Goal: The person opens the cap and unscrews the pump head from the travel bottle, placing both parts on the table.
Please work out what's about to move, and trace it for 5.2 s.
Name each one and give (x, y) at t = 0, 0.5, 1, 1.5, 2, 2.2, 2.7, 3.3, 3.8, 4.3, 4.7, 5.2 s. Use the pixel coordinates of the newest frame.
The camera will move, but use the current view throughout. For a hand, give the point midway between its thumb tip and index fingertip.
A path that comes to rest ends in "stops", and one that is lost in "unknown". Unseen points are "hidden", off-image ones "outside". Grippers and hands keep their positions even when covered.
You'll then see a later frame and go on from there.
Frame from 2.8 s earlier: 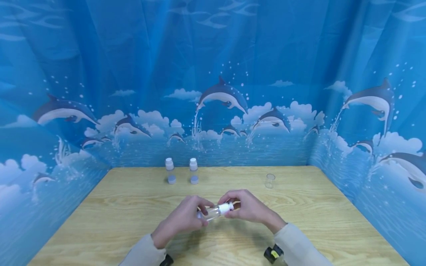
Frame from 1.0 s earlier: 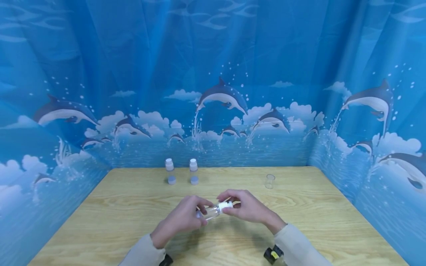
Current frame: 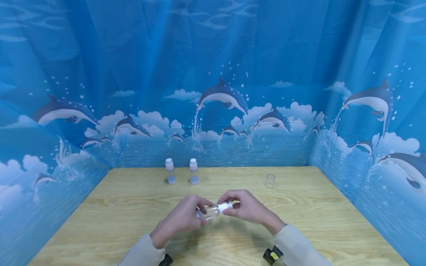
white pump head: (225, 207) (225, 207) (225, 206) (225, 206) (226, 205) (226, 204) (225, 204) (226, 204) (226, 203) (234, 198) (244, 191) (252, 189)
right hand: (220, 209) (219, 209) (219, 207) (221, 204) (221, 206) (220, 206) (220, 202) (220, 207) (220, 207) (230, 201) (239, 195) (249, 190)

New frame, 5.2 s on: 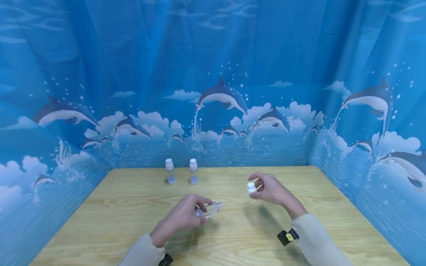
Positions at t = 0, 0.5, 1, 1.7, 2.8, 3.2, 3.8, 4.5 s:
clear travel bottle body: (210, 210) (210, 210) (210, 210) (210, 210) (209, 210) (209, 210) (208, 209) (189, 190)
white pump head: (252, 188) (263, 186) (270, 189) (274, 187) (277, 193) (279, 198) (278, 201) (279, 202)
left hand: (209, 215) (209, 215) (209, 215) (209, 215) (209, 214) (209, 214) (207, 213) (191, 193)
right hand: (249, 189) (259, 189) (267, 189) (271, 188) (274, 193) (275, 198) (274, 200) (273, 196)

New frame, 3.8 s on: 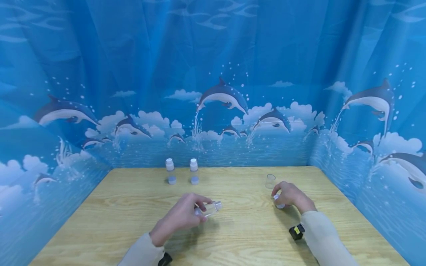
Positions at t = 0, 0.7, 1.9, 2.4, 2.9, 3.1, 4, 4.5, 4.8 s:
clear travel bottle body: (208, 209) (190, 190) (140, 189) stops
white pump head: (279, 201) (280, 202) (292, 204) (292, 204) (292, 204) (289, 204) (279, 203) stops
left hand: (207, 213) (191, 193) (139, 189) (138, 190) (137, 190) (137, 190) (137, 191) (138, 191) (138, 186)
right hand: (274, 200) (273, 196) (270, 191) (276, 190) (285, 195) (285, 198) (275, 201) stops

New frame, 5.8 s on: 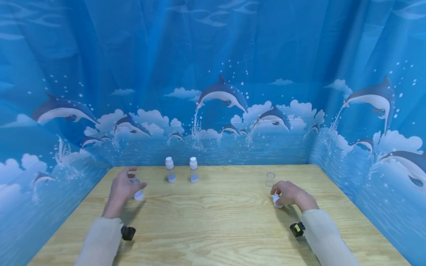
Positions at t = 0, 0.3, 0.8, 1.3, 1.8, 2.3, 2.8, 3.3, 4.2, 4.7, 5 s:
capped clear travel bottle with white pump: (170, 170) (170, 170) (170, 170) (170, 170) (170, 170) (170, 170) (171, 169) (170, 165) (196, 184) (204, 201) (206, 204)
left hand: (139, 177) (139, 176) (139, 176) (144, 172) (158, 170) (166, 169) (171, 170) (172, 171) (193, 195) (199, 212) (200, 215)
right hand: (273, 199) (273, 199) (273, 199) (271, 197) (256, 193) (241, 202) (236, 199) (234, 198) (237, 202) (231, 201) (229, 200)

